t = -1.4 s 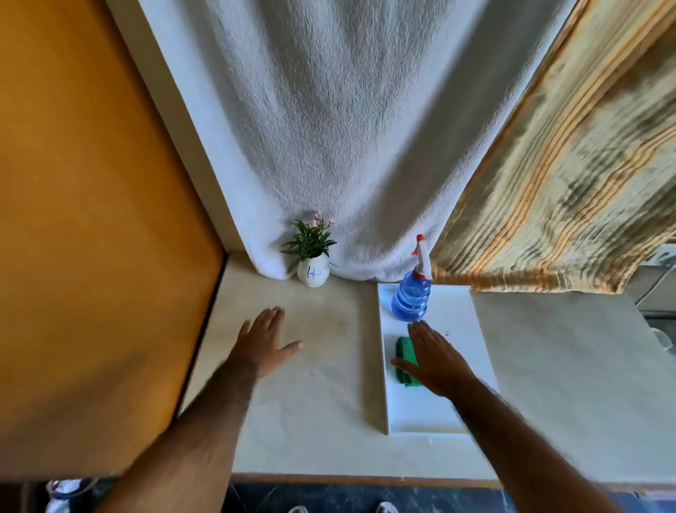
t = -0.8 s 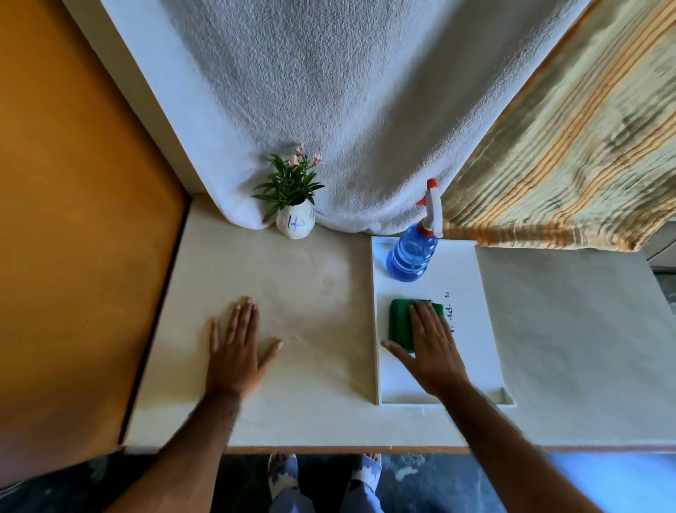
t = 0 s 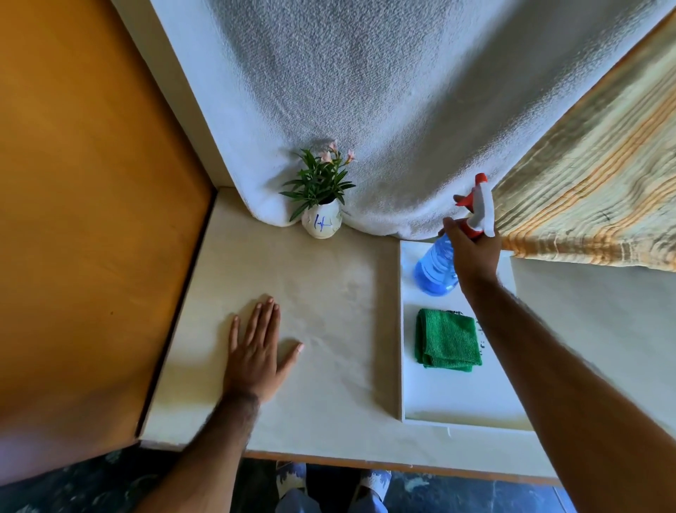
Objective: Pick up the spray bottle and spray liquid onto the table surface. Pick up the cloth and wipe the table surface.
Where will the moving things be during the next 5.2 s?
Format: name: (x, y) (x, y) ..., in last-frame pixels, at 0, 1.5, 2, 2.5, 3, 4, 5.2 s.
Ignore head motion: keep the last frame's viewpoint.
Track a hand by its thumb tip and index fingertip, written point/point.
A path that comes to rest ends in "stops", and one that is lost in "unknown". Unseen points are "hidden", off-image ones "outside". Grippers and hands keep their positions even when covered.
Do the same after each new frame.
blue spray bottle: (448, 252) (369, 298) (456, 241) (447, 251) (452, 250) stops
folded green cloth: (448, 340) (448, 340) (448, 340) (448, 340) (443, 338) (298, 237) (310, 236)
right hand: (450, 224)/(455, 213) (358, 257)/(357, 256) (465, 214)/(470, 194) (446, 223)/(452, 213) (426, 366)/(446, 319) (309, 247)/(291, 233) (328, 240)/(305, 233)

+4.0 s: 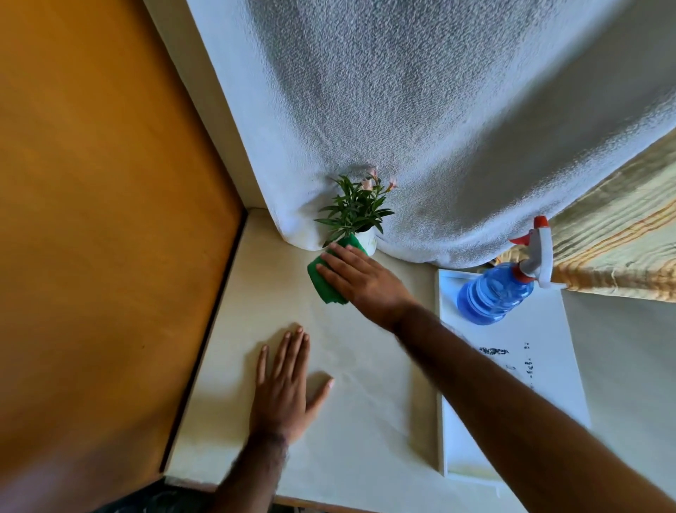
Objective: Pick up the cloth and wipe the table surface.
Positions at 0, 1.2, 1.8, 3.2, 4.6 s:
folded green cloth: (336, 271) (347, 267) (345, 282) (356, 278) (414, 323)
right hand: (344, 277)/(325, 262) (363, 269)/(339, 261) (366, 287)/(339, 274) (375, 285)/(349, 274) (435, 333)/(420, 305)

